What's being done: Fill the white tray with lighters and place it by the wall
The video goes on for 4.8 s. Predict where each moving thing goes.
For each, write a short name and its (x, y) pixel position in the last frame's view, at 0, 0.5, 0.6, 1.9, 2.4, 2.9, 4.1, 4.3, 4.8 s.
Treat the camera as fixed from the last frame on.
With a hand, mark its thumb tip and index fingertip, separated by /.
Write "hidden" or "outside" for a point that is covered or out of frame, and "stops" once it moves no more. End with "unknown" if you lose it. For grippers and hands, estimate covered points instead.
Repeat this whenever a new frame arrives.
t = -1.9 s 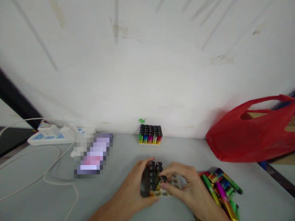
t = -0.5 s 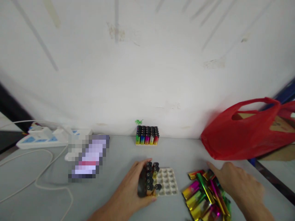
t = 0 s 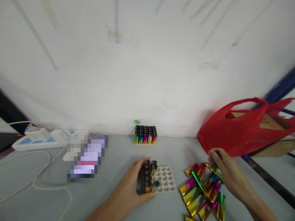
blue rainbow lighter: hidden hidden hidden hidden (227, 184) (217, 167) (174, 164) (174, 164) (172, 166)
green and gold lighter: (199, 182) (197, 180) (194, 177) (183, 165) stops
green and gold lighter: (213, 168) (208, 167) (204, 164) (193, 153) stops
pile of rainbow lighters: (204, 193) (198, 190) (195, 188) (197, 173) stops
right hand: (211, 151)/(207, 157) (202, 191)/(203, 168) (199, 185)/(199, 165) unknown

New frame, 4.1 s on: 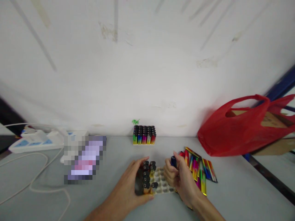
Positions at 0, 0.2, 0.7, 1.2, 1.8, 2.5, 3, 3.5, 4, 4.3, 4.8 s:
blue rainbow lighter: (173, 165) (173, 164) (171, 166) (170, 164) (155, 177) (154, 181) stops
red and gold lighter: (181, 155) (181, 155) (181, 155) (181, 155) (181, 155) (181, 155) (181, 155) (173, 156) (177, 144) (177, 146) (177, 161)
right hand: (172, 152)/(175, 173) (172, 152)/(175, 174) (171, 155)/(172, 175) (169, 155)/(164, 166) (153, 181)/(153, 177) (167, 163)/(165, 167) (178, 158)/(185, 160) (175, 159)/(176, 161) (179, 145)/(174, 147) (177, 151)/(173, 147) (178, 150)/(178, 172)

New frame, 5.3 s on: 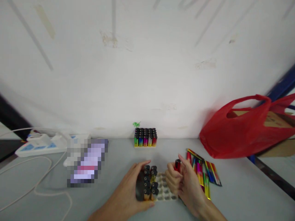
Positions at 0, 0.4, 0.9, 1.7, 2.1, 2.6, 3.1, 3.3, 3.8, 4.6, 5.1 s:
red and gold lighter: (177, 168) (177, 168) (175, 170) (172, 169) (162, 175) (156, 177) (157, 177) (157, 178) stops
green and gold lighter: (184, 167) (184, 167) (184, 167) (184, 167) (184, 167) (184, 167) (184, 167) (184, 167) (184, 167) (180, 168) (173, 164)
right hand: (177, 155)/(180, 178) (175, 158)/(179, 180) (175, 157)/(179, 181) (172, 159)/(166, 175) (162, 172)/(157, 176) (157, 178)/(152, 175) (159, 177)/(156, 175) (157, 178)/(155, 177) (158, 182)/(155, 181) (180, 165)/(183, 167) (171, 158)/(170, 162)

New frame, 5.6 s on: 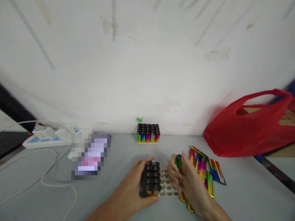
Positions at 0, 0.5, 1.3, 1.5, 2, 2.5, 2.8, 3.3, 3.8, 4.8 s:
green and gold lighter: (178, 163) (181, 168) (179, 168) (179, 168) (177, 165) (164, 166) stops
green and gold lighter: (200, 152) (200, 152) (200, 152) (200, 152) (200, 152) (200, 152) (200, 152) (200, 152) (191, 153) (178, 155)
right hand: (180, 152)/(176, 173) (178, 155)/(183, 180) (177, 155)/(181, 181) (177, 156)/(181, 180) (178, 154)/(170, 170) (167, 161)/(164, 159) (166, 165)/(160, 162) (167, 165)/(161, 162) (188, 155)/(190, 146) (173, 154)/(173, 155)

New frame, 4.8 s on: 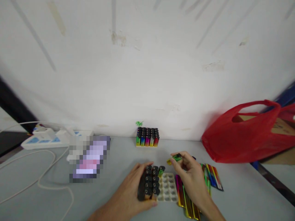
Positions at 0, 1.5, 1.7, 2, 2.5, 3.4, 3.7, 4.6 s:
green and gold lighter: (176, 159) (178, 171) (175, 173) (170, 175) (163, 175) stops
red and gold lighter: (190, 160) (190, 160) (190, 160) (190, 160) (190, 160) (190, 160) (188, 160) (174, 159)
right hand: (172, 158)/(172, 159) (175, 161)/(177, 181) unknown

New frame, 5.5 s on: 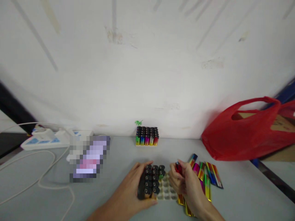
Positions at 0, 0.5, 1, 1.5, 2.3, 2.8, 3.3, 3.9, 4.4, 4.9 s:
white lighter tray: (161, 187) (161, 187) (161, 188) (159, 180) (157, 179) stops
red and gold lighter: (178, 169) (177, 169) (175, 168) (164, 172) (157, 174) stops
blue rainbow lighter: (193, 161) (193, 161) (193, 161) (193, 161) (193, 161) (182, 159) (176, 158) (173, 163) (178, 171) (176, 169)
left hand: (153, 203)/(154, 164) (152, 203)/(154, 165) (152, 204)/(153, 165) (150, 193)/(153, 163) (149, 192)/(149, 157) (148, 193)/(148, 158) (148, 192)/(150, 158) stops
right hand: (176, 160)/(180, 180) (175, 158)/(179, 180) (173, 158)/(169, 172) (162, 172)/(159, 170) (164, 171)/(159, 163) (186, 158)/(189, 158) (183, 162)/(174, 156) (168, 163)/(166, 165) (174, 159)/(179, 182) (173, 158)/(173, 180)

